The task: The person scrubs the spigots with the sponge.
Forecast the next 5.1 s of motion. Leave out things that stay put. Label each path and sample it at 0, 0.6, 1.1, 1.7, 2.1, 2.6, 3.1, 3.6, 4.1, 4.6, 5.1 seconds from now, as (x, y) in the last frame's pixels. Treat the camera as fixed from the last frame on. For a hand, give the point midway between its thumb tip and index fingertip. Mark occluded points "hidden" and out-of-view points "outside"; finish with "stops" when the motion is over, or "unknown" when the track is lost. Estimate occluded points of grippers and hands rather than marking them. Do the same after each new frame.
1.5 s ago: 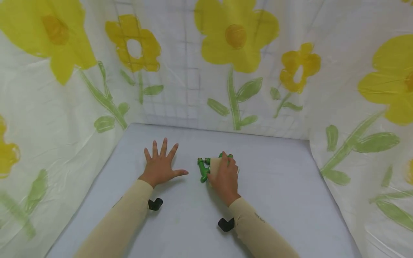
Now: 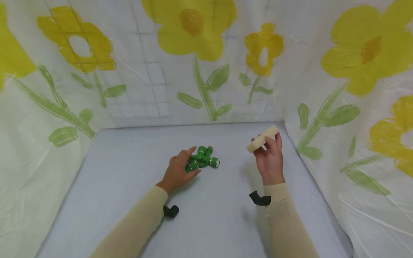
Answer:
beige sponge: (263, 139) (262, 139) (255, 140) (212, 150) (193, 153) (196, 151) (196, 151) (193, 151) (188, 157) (190, 156) (191, 152)
green spigot: (192, 166) (192, 165) (179, 151) (184, 148) (182, 141) (183, 144) (184, 140) (186, 139) (188, 140) (187, 139) (184, 140)
left hand: (196, 160) (194, 163) (181, 146) (182, 140) (181, 137) (180, 135) (182, 136) stops
right hand: (269, 132) (267, 134) (259, 132) (208, 144) (191, 152) (194, 150) (197, 149) (194, 150) (191, 155) (192, 153) (195, 150)

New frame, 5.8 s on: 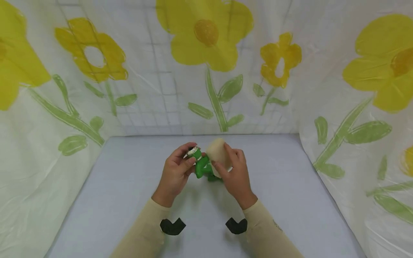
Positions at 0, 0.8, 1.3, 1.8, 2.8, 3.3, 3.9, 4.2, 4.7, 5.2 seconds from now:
beige sponge: (218, 156) (201, 165) (201, 164) (205, 161) (212, 159) (218, 156) (218, 157) (215, 158) (218, 156) (222, 155)
green spigot: (200, 162) (194, 152) (192, 152) (192, 158) (194, 160) (194, 158) (199, 161) (198, 161) (202, 163) (204, 164)
left hand: (193, 151) (192, 150) (191, 151) (188, 149) (188, 148) (186, 150) (189, 151) (190, 155) (191, 159) (193, 161)
right hand: (214, 155) (202, 165) (201, 164) (205, 161) (208, 160) (212, 157) (216, 156) (213, 158) (217, 157) (219, 155)

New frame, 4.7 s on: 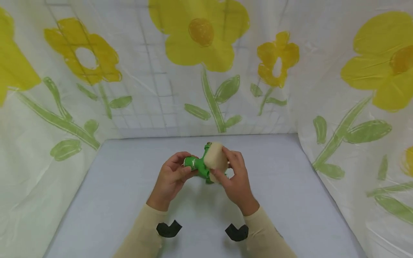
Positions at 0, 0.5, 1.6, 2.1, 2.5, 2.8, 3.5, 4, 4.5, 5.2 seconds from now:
beige sponge: (216, 158) (219, 158) (222, 157) (218, 160) (208, 167) (219, 159) (205, 167) (209, 164) (214, 161) (212, 159)
green spigot: (199, 166) (201, 167) (205, 166) (204, 164) (202, 155) (204, 164) (206, 150) (200, 153) (200, 157) (200, 169)
left hand: (188, 162) (190, 164) (198, 172) (197, 168) (197, 166) (198, 167) (197, 165) (194, 164) (195, 165) (196, 168)
right hand: (214, 159) (216, 157) (217, 156) (216, 159) (209, 167) (217, 160) (209, 165) (210, 164) (213, 162) (214, 159)

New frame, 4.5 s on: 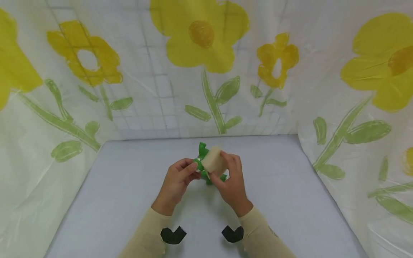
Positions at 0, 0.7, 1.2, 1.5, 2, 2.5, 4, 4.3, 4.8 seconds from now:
green spigot: (201, 158) (201, 169) (196, 155) (199, 157) (198, 158) (197, 161) (195, 165) (197, 166) (199, 170)

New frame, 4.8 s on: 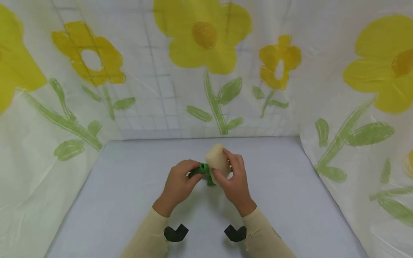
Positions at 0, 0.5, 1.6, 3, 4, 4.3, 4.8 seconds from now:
beige sponge: (218, 161) (218, 160) (215, 172) (207, 177) (220, 158) (211, 163) (212, 164)
green spigot: (201, 170) (203, 168) (200, 175) (191, 160) (198, 164) (193, 162) (194, 162)
left hand: (201, 172) (202, 170) (196, 173) (186, 162) (195, 168) (192, 164) (192, 165)
right hand: (215, 160) (215, 160) (213, 169) (205, 170) (218, 159) (211, 164) (212, 162)

